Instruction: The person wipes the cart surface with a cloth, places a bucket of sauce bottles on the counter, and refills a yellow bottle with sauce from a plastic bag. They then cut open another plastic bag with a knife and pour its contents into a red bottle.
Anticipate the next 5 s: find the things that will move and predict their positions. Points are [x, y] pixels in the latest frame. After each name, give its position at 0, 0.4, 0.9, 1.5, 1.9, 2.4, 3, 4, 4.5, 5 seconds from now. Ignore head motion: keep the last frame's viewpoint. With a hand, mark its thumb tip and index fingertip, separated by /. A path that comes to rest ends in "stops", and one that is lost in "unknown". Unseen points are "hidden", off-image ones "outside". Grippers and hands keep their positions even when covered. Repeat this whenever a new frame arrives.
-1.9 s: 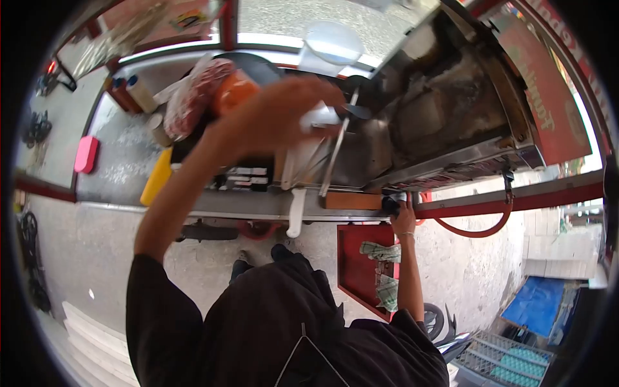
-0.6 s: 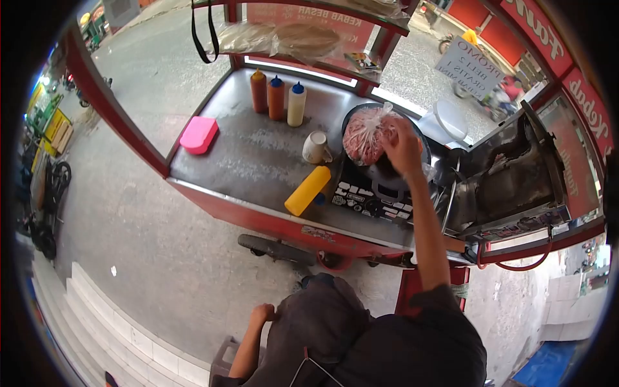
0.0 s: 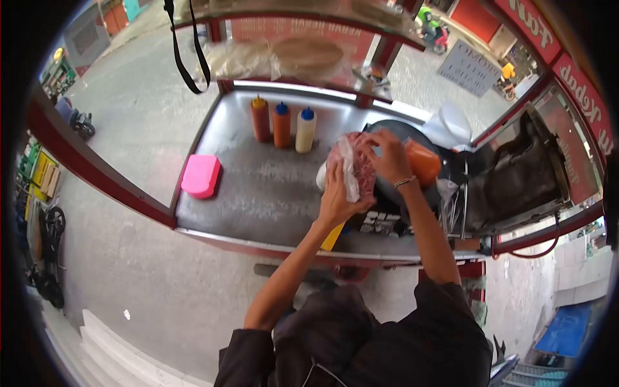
clear plastic meat bag: [352, 166] [355, 170] [289, 198] [270, 211] [283, 214] [283, 232] [279, 215] [260, 204] [246, 199] [257, 201]
long white-handled knife: [446, 224] [444, 232] [442, 240] [422, 311] [300, 244] [264, 230] [302, 186] [235, 197] [235, 203] [415, 298]
left hand: [357, 182]/[346, 156] [344, 159]/[347, 147] [296, 171]/[291, 160] [263, 183]/[256, 180] [271, 183]/[265, 188] [277, 209]/[271, 187] [279, 210]/[290, 186] [250, 182]/[250, 167] [228, 158]/[223, 169] [240, 185]/[222, 172]
right hand: [361, 139]/[365, 133] [391, 159]/[392, 154] [444, 253]/[452, 253] [415, 334]/[412, 330] [297, 271]/[312, 246] [251, 258]/[270, 235] [253, 225]/[282, 214] [213, 216]/[235, 202] [221, 234]/[240, 212] [396, 310]/[413, 305]

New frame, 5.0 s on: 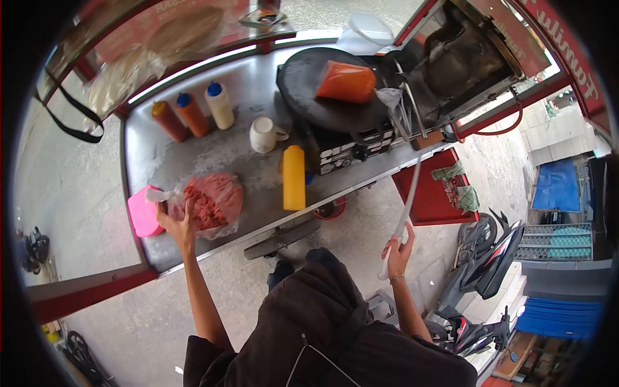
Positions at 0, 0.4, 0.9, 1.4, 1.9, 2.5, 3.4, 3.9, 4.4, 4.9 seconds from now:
clear plastic meat bag: [210, 203] [214, 203] [212, 208] [212, 206] [205, 211] [209, 206] [411, 59] [401, 26] [368, 25] [363, 25]
long white-handled knife: [406, 213] [402, 184] [401, 139] [403, 152] stops
left hand: [185, 200]/[162, 198] [195, 211]/[180, 211] [194, 247]/[177, 238] [183, 206]/[165, 200] [172, 224]/[142, 229] [202, 240]/[175, 204] [420, 76]/[390, 28] [393, 16]/[400, 23] [350, 18]/[375, 31] [350, 42]/[360, 55]
right hand: [394, 234]/[408, 222] [402, 201]/[408, 189] [400, 166]/[406, 154] [239, 204]/[212, 172] [238, 206]/[203, 175] [223, 213]/[201, 180] [449, 65]/[430, 52] [412, 11]/[400, 14] [374, 14]/[388, 11] [367, 22]/[368, 15]

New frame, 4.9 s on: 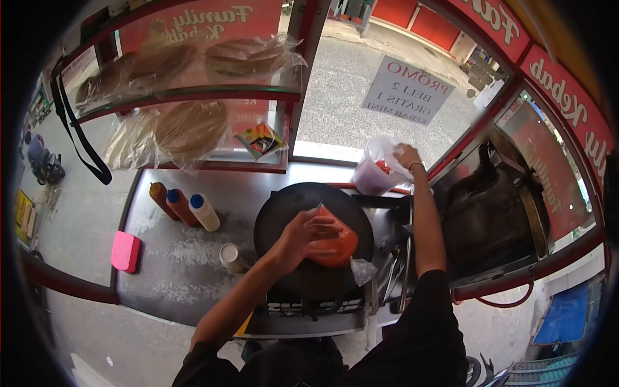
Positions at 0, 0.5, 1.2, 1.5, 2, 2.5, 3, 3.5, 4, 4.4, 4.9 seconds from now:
clear plastic meat bag: [387, 157] [417, 212] [298, 370] outside [329, 384] outside hidden hidden hidden hidden hidden
left hand: [317, 212]/[336, 222] [351, 353]/[350, 330] [295, 377]/[296, 373] outside outside/[334, 386] [304, 376]/[319, 385] [267, 382]/[300, 385] [221, 364]/[220, 369] [262, 378]/[256, 386] [239, 381]/[240, 385] [208, 376]/[202, 378]
right hand: [391, 155]/[396, 145] [425, 251]/[416, 228] outside/[308, 384] outside outside outside [294, 378]/[298, 378] [313, 352]/[318, 360] [319, 342]/[321, 343] [328, 367]/[332, 370] [297, 376]/[301, 385]

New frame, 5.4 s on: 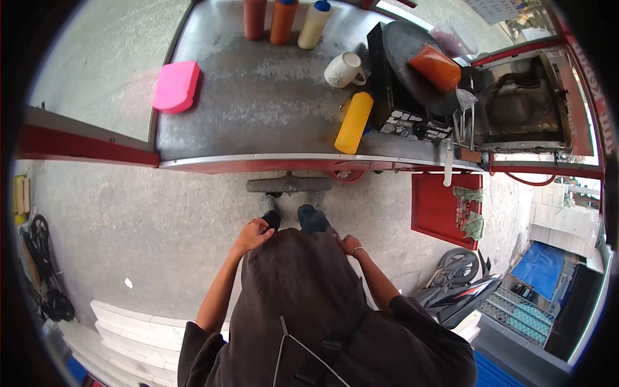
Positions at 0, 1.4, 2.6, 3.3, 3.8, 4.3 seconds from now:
yellow squeeze bottle: [354, 123] [311, 138] [283, 71] [280, 78] stops
metal fork: [370, 86] [370, 86] [364, 77] [337, 107] [407, 178] [428, 225]
left hand: [273, 230]/[266, 225] [270, 111]/[296, 102] [283, 81]/[275, 58] [288, 116]/[271, 98] [395, 177]/[391, 173] [360, 251]/[353, 249]
right hand: [336, 234]/[344, 241] [330, 168]/[330, 155] [341, 95]/[353, 86] [332, 128]/[332, 128] [400, 186]/[398, 185] [427, 230]/[424, 229]

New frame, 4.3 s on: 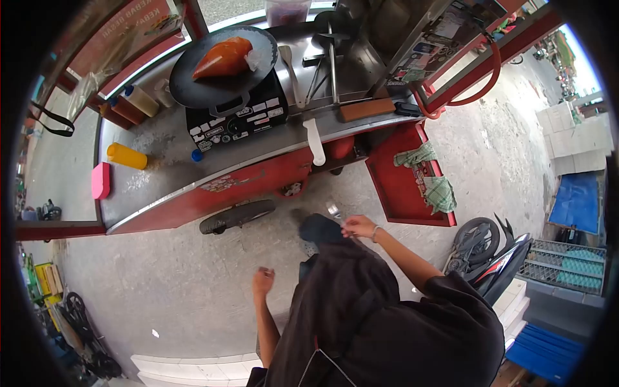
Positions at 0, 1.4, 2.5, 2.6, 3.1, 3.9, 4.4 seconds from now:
left hand: [272, 268]/[266, 267] [306, 150]/[295, 142] [299, 148]/[287, 140] [298, 149]/[287, 140] [286, 174]/[269, 162] [153, 213]/[152, 211] [224, 254]/[225, 261]
right hand: [342, 225]/[342, 225] [354, 78]/[356, 71] [355, 89]/[356, 84] [348, 110]/[348, 105] [358, 211]/[356, 212] [178, 102]/[173, 86] [212, 70]/[209, 37]

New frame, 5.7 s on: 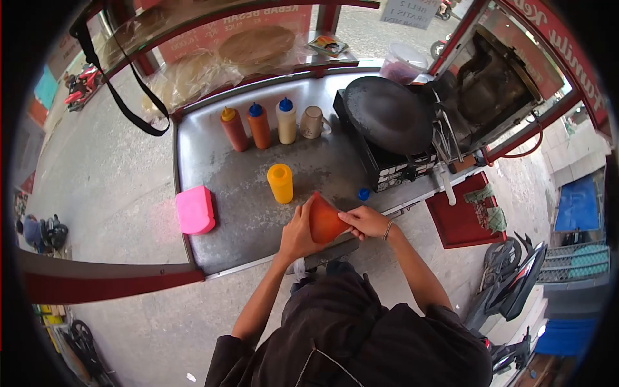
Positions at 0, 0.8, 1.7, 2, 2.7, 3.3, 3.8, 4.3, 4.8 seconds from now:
long white-handled knife: [441, 174] [441, 174] [441, 174] [441, 174] [441, 174] [441, 174] [441, 174] [444, 173] [489, 214]
plastic bag of orange sauce: [325, 221] [330, 208] [321, 208] [319, 207] [318, 209] [317, 201] [332, 200] [337, 194] [337, 196]
left hand: [326, 240]/[310, 196] [346, 224]/[347, 190] [358, 217]/[359, 204] [352, 202]/[352, 201] [353, 208]/[349, 205] [351, 202]/[348, 197] [337, 171]/[340, 169] [335, 167]/[331, 164] [333, 161]/[328, 160]
right hand: [339, 215]/[350, 229] [364, 199]/[371, 218] [354, 209]/[363, 223] [350, 208]/[361, 224] [372, 221]/[382, 240] [366, 202]/[375, 222] [405, 160]/[408, 190] [444, 186]/[448, 179] [490, 249]/[487, 235]

